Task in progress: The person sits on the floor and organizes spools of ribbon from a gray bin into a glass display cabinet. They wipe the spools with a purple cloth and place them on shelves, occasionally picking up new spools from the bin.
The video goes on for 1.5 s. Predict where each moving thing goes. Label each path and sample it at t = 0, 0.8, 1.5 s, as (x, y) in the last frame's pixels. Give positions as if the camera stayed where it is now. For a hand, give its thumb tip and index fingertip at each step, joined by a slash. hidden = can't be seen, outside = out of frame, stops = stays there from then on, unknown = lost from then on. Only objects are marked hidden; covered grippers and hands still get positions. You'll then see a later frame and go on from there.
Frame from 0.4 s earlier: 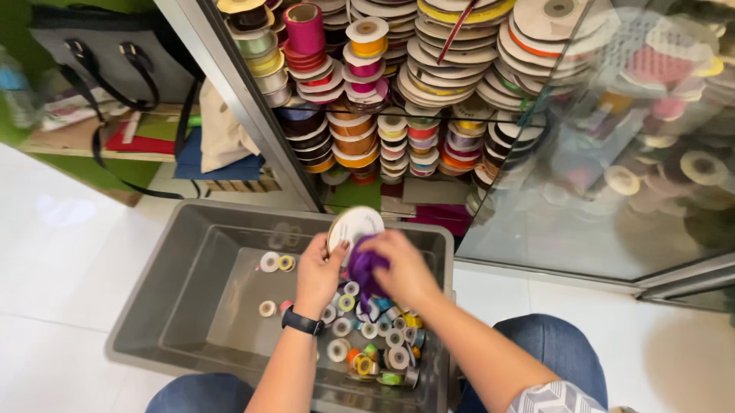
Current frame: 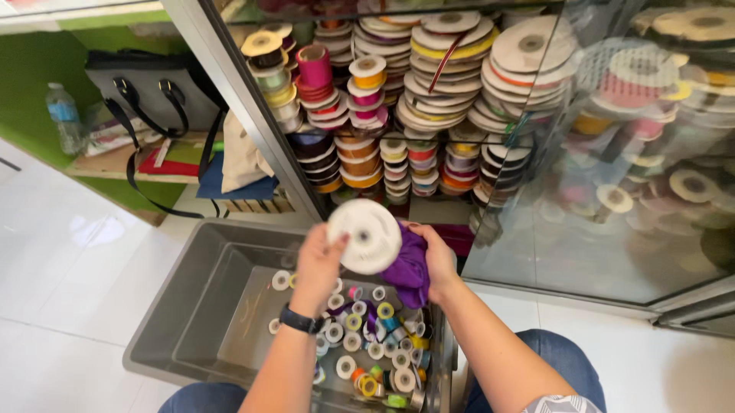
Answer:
large white ribbon spool: (364, 236) (392, 2) hidden
purple cloth: (408, 268) (395, 252) (418, 229)
left hand: (347, 234)/(343, 224) (391, 16)/outside (384, 165)/(364, 182)
right hand: (411, 227)/(402, 223) (410, 220)/(397, 219) (433, 203)/(420, 202)

